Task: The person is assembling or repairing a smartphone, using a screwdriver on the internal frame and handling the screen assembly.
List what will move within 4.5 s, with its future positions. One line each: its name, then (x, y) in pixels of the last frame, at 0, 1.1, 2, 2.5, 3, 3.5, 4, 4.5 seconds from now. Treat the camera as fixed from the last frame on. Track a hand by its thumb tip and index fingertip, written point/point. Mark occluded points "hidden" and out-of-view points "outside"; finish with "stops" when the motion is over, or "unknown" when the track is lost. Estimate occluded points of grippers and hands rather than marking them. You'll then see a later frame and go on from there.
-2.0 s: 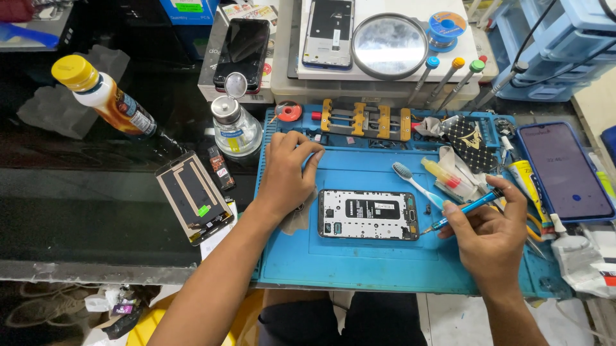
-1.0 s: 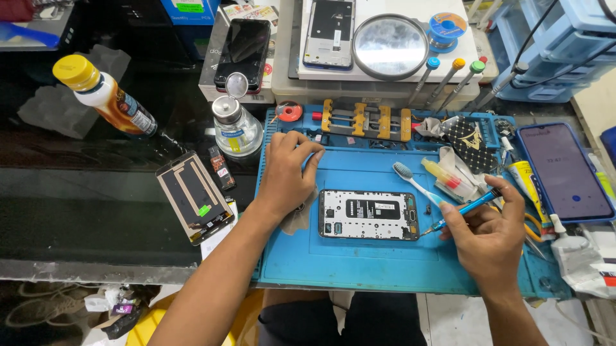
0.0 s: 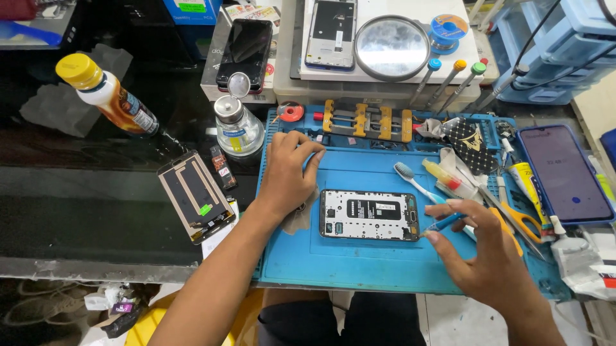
left hand: (320, 154)/(324, 151) (341, 196)/(339, 175) stops

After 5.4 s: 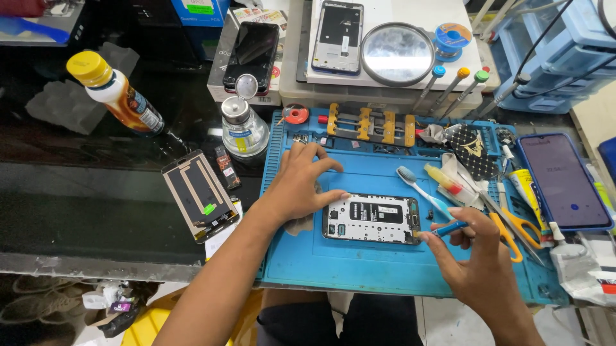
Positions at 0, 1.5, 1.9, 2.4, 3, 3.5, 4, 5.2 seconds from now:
blue precision screwdriver: (449, 228) (449, 209) stops
right hand: (425, 245)/(455, 214) (423, 232)/(454, 192) (430, 223)/(453, 189) (430, 226)/(450, 188) (427, 225)/(451, 190) (432, 218)/(461, 183) (431, 224)/(447, 188) (425, 226)/(454, 190)

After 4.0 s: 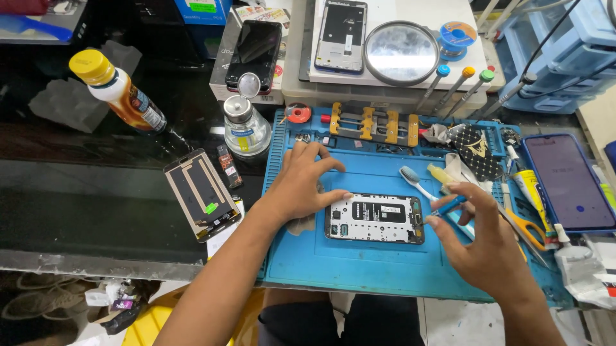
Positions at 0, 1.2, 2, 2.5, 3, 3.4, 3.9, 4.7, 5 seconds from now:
blue precision screwdriver: (449, 206) (452, 207) (450, 208) (449, 208) (450, 208) (450, 206) (450, 207) (459, 197) (456, 197)
right hand: (434, 224)/(450, 189) (428, 227)/(458, 190) (428, 224)/(453, 190) (430, 225)/(450, 191) (444, 217)/(453, 188) (434, 222)/(456, 186) (433, 223)/(458, 188) (440, 210)/(476, 174) (441, 212)/(466, 177)

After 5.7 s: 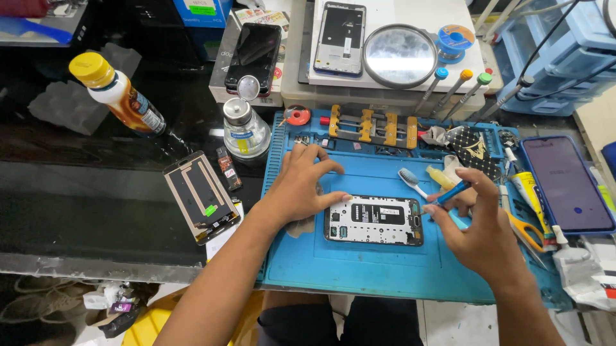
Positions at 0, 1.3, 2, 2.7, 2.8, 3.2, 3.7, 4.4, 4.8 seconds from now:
blue precision screwdriver: (449, 194) (449, 195) (450, 196) (448, 196) (449, 195) (449, 194) (448, 197) (484, 188) (458, 227)
left hand: (346, 200)/(342, 176) (342, 192)/(337, 171) (342, 192)/(336, 170) (341, 191)/(336, 170) (342, 192)/(336, 171) (342, 192)/(337, 171) (342, 192)/(337, 171) (333, 165)/(336, 155) (334, 163)/(324, 165)
right hand: (431, 213)/(458, 171) (438, 210)/(458, 176) (426, 217)/(461, 176) (432, 212)/(454, 178) (430, 213)/(455, 177) (434, 210)/(457, 173) (432, 213)/(455, 179) (463, 201)/(541, 151) (455, 244)/(456, 215)

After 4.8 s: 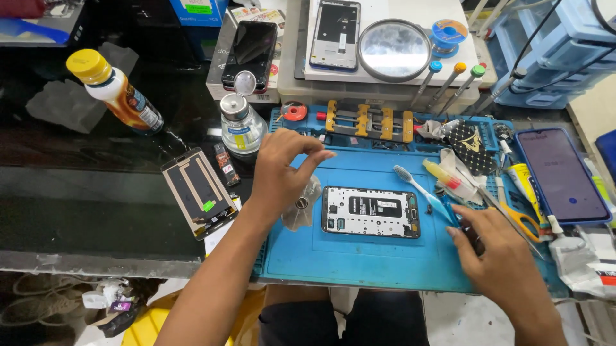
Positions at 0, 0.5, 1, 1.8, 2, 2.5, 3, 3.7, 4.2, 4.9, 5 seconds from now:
phone screen assembly with green sticker: (199, 192) (199, 192) (199, 192) (199, 192) (199, 192) (201, 189) (192, 190) (376, 212) (374, 208) (373, 221) (373, 222)
left hand: (331, 155)/(321, 157) (302, 133)/(294, 120) (281, 215)/(294, 194) (265, 240)/(258, 228) (207, 213)/(197, 206) (239, 201)/(186, 178) (217, 214)/(155, 184) (365, 256)/(354, 190) (343, 214)/(343, 205) (347, 223)/(342, 209) (349, 222)/(343, 208)
right hand: (452, 235)/(453, 206) (446, 239)/(452, 214) (450, 232)/(459, 212) (460, 234)/(464, 221) (459, 232)/(464, 222) (455, 233)/(462, 223) (456, 233)/(462, 222) (425, 197)/(425, 162) (429, 186)/(419, 182) (420, 178)/(404, 191) (424, 176)/(407, 192)

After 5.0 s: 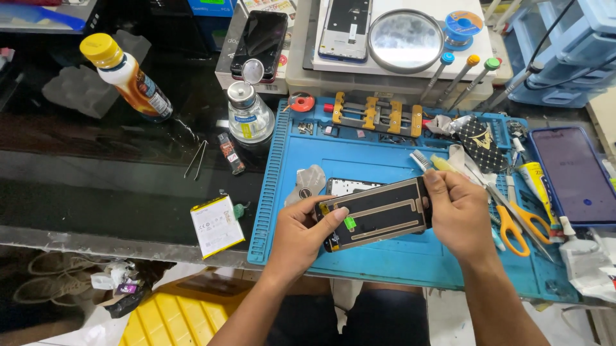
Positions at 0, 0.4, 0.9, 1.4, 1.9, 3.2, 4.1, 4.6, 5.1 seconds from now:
phone screen assembly with green sticker: (373, 213) (370, 208) (379, 205) (383, 207) (373, 202) (246, 185) (273, 188) stops
left hand: (348, 212)/(343, 198) (336, 207)/(338, 197) (332, 209)/(341, 194) (340, 216)/(345, 195) (329, 210)/(333, 191) (221, 210)/(202, 189) (261, 220)/(241, 200) (265, 219)/(244, 199) (267, 218)/(248, 200)
right hand: (427, 169)/(409, 185) (466, 180)/(441, 204) (432, 206)/(428, 197) (434, 213)/(429, 205) (434, 211)/(426, 195) (483, 208)/(487, 192) (490, 199)/(488, 185) (487, 200)/(486, 186) (458, 222)/(461, 208)

